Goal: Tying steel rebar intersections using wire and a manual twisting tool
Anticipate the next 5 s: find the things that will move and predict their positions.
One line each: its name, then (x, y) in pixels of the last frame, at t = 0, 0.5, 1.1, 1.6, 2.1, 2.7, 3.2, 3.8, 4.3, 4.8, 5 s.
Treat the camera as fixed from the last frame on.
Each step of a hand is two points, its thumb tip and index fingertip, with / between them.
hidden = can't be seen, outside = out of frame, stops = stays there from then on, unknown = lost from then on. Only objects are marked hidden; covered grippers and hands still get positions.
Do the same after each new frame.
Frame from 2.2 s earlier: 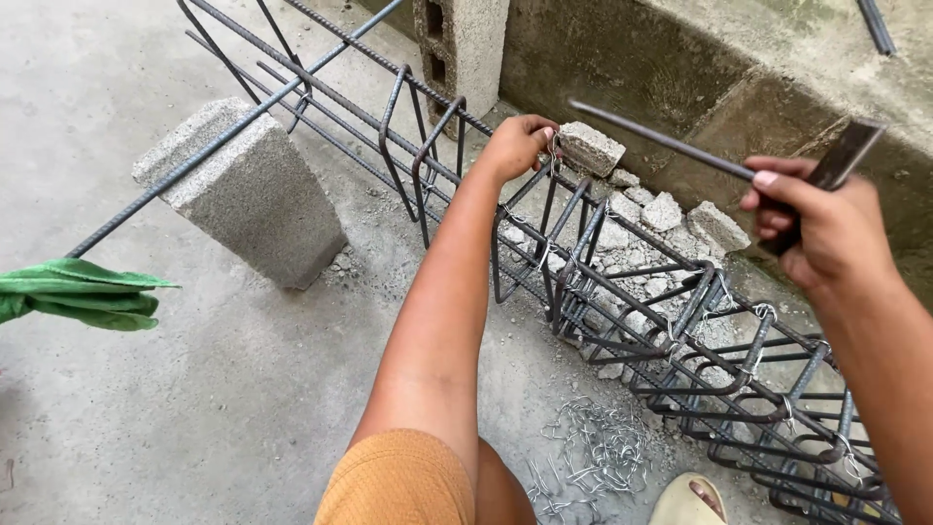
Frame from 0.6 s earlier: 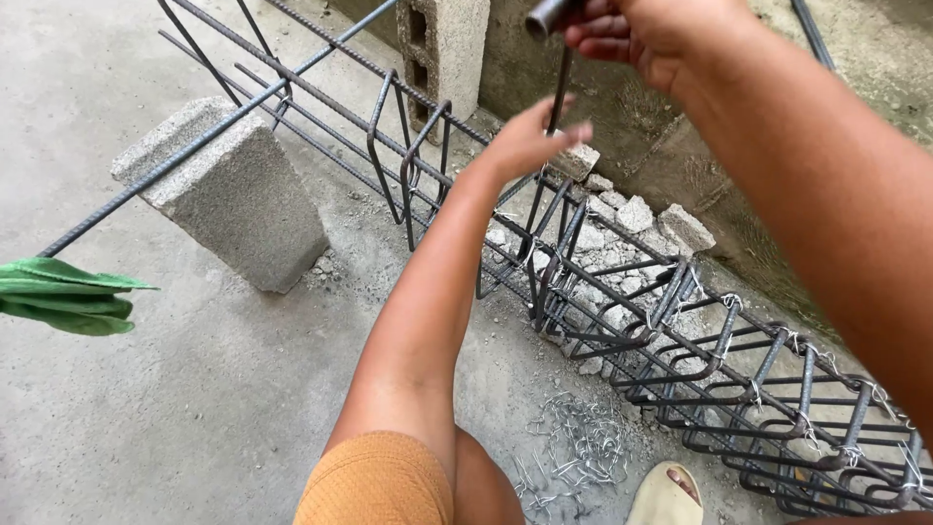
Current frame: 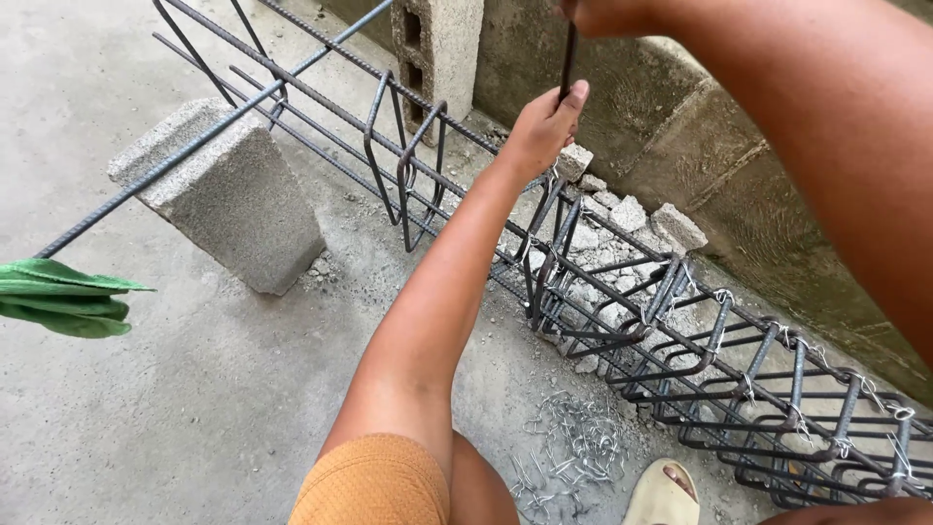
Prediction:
T-handled steel wire twisting hook: (569, 58) (553, 82) (556, 120) (533, 115) (567, 110) (631, 167) (653, 159) (682, 245) (641, 263) (680, 274) (652, 274)
looped silver tie wire: hidden (540, 179) (540, 176) hidden hidden (546, 158) (554, 162) (565, 176) stops
left hand: (582, 88)/(575, 122) (528, 195)/(515, 187) (546, 204)/(515, 180) (530, 188)/(523, 186) (547, 172)/(537, 179) (538, 168)/(541, 181) (539, 170)/(542, 183) (547, 167)/(544, 178) (549, 171)/(543, 182) (547, 165)/(537, 179) (540, 162)/(526, 169)

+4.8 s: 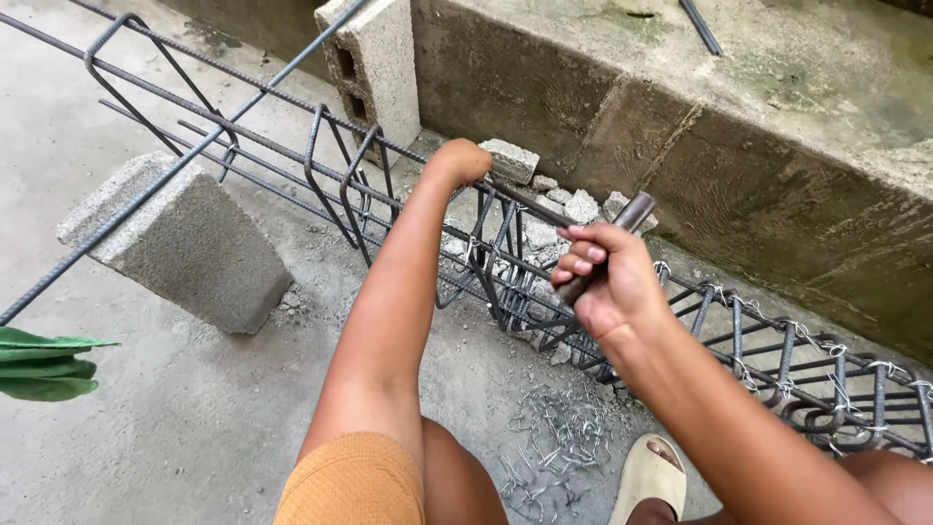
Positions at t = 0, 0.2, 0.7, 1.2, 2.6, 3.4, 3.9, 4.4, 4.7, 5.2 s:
T-handled steel wire twisting hook: (583, 238) (559, 241) (566, 226) (580, 202) (589, 245) (564, 288) (557, 266) (537, 219) (483, 162) (470, 189)
looped silver tie wire: (485, 173) (486, 173) hidden hidden (457, 173) (457, 173) (457, 173) hidden hidden hidden
left hand: (483, 165)/(476, 179) (474, 163)/(464, 171) (485, 153)/(473, 159) (522, 211)/(564, 184) (566, 239)/(547, 243) (533, 271)/(537, 253) (565, 252)/(542, 254) (549, 196)/(550, 202) (475, 195)/(444, 173) (433, 226)/(418, 244)
right hand: (580, 234)/(573, 230) (550, 261)/(560, 259) (575, 224)/(565, 227) (595, 195)/(598, 200) (607, 261)/(635, 254) (545, 312)/(564, 326) (565, 265)/(542, 285) (535, 232)/(517, 204) (532, 174)/(500, 150) (483, 233)/(473, 204)

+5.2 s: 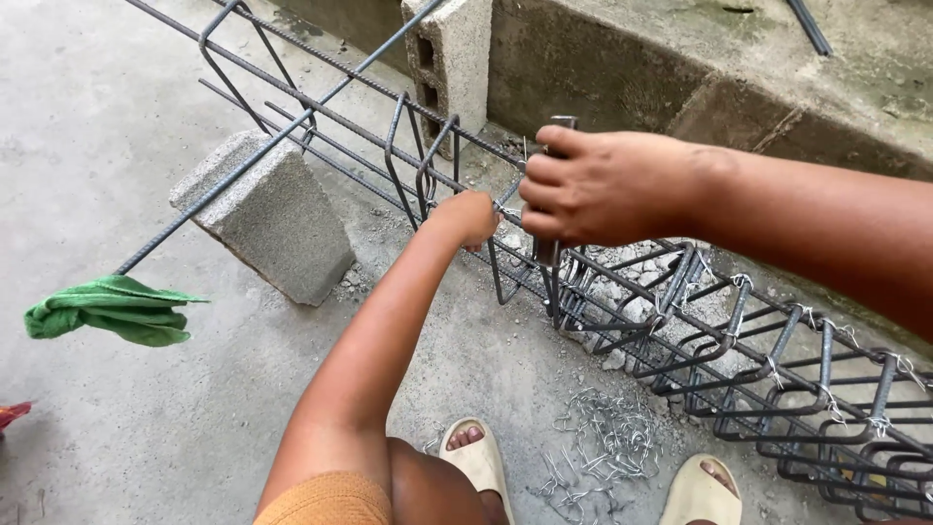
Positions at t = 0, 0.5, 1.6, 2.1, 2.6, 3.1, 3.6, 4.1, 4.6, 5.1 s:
T-handled steel wire twisting hook: (551, 190) (516, 188) hidden (631, 162) (703, 100) (600, 185) (628, 178) (627, 144) (605, 162) (768, 227)
right hand: (560, 235)/(552, 206) (516, 207)/(542, 154) unknown

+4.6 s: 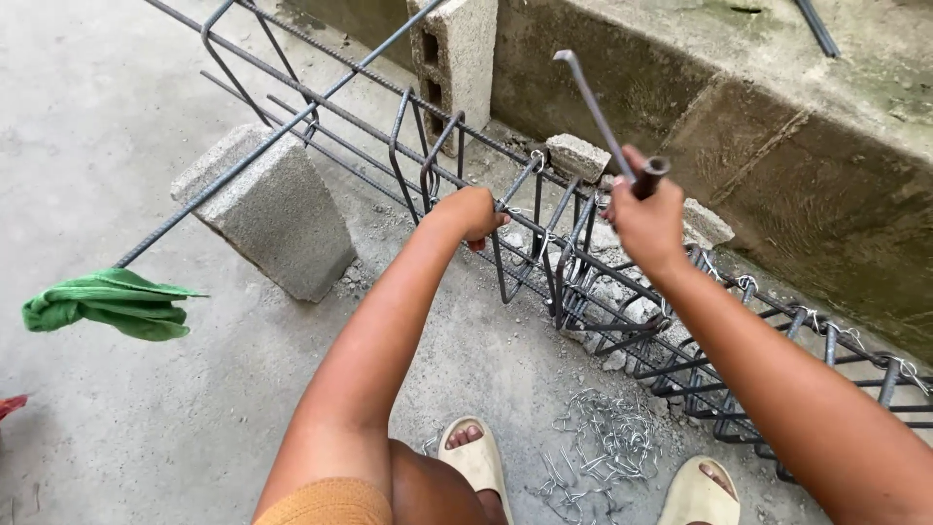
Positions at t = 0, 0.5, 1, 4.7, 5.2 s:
T-handled steel wire twisting hook: (617, 153) (784, 220) (928, 412) hidden hidden
rectangular rebar stirrup: (440, 168) (440, 168) (440, 168) (463, 186) (467, 189)
left hand: (504, 220)/(484, 237) (499, 213)/(471, 227) (540, 250)/(491, 264) (455, 159)/(450, 161) (461, 159)/(456, 160)
right hand: (613, 182)/(615, 156) (819, 251)/(812, 221) (927, 417)/(926, 384) unknown

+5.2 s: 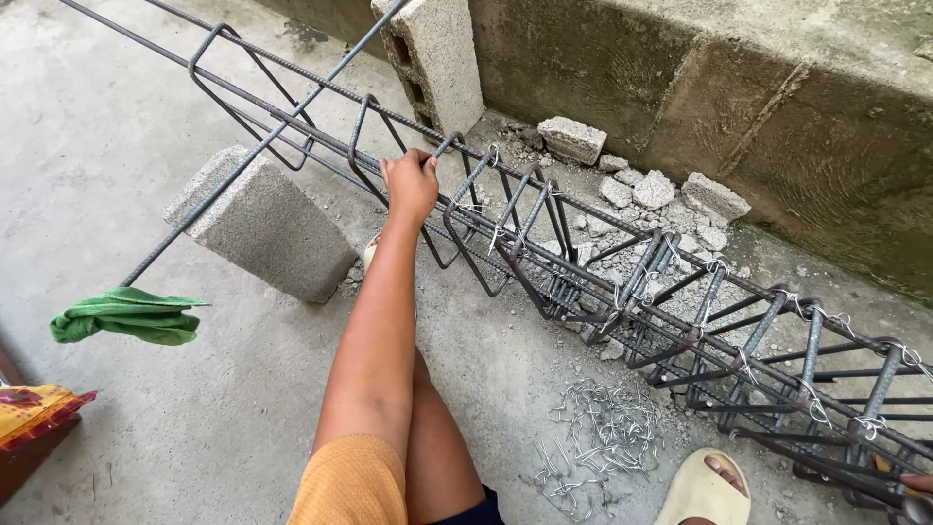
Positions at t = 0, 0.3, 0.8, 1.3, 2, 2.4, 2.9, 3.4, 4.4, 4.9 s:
T-handled steel wire twisting hook: hidden hidden (888, 488) (872, 492) (849, 474) (777, 460) (790, 417) (797, 381) (798, 347) (787, 350)
bent piece of silver tie wire: hidden hidden hidden hidden (560, 362) (598, 312) (687, 366) (706, 358) (734, 356) (741, 371)
left hand: (434, 160)/(432, 161) (435, 159)/(433, 154) (593, 251)/(595, 246) (537, 404)/(540, 400) (570, 366)/(568, 367) (587, 285)/(601, 307) (622, 329)/(663, 328) (611, 318)/(695, 304) (672, 360)/(754, 309) (684, 367)/(760, 336)

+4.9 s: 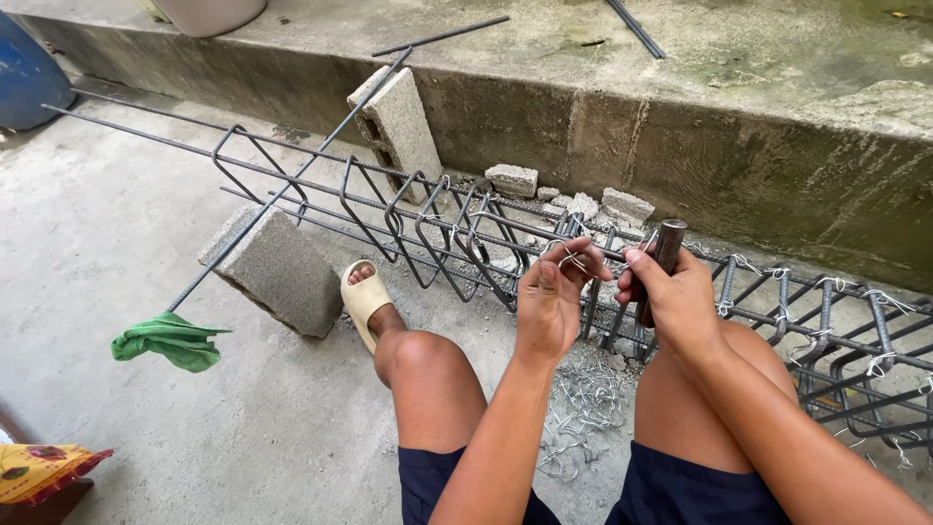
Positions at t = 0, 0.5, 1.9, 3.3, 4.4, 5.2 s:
T-handled steel wire twisting hook: (612, 257) (598, 299) (616, 260) (631, 266) (630, 363) (627, 391)
bent piece of silver tie wire: (577, 261) (583, 298) (599, 289) (580, 265) (617, 337) (644, 354)
left hand: (546, 264)/(583, 241) (593, 306)/(584, 291) (589, 278)/(609, 320) (542, 261)/(562, 268) (625, 336)/(632, 355) (646, 354)/(650, 366)
right hand: (632, 250)/(634, 251) (615, 277)/(612, 277) (642, 259)/(643, 258) (654, 265)/(652, 256) (624, 400)/(612, 298) (656, 398)/(639, 335)

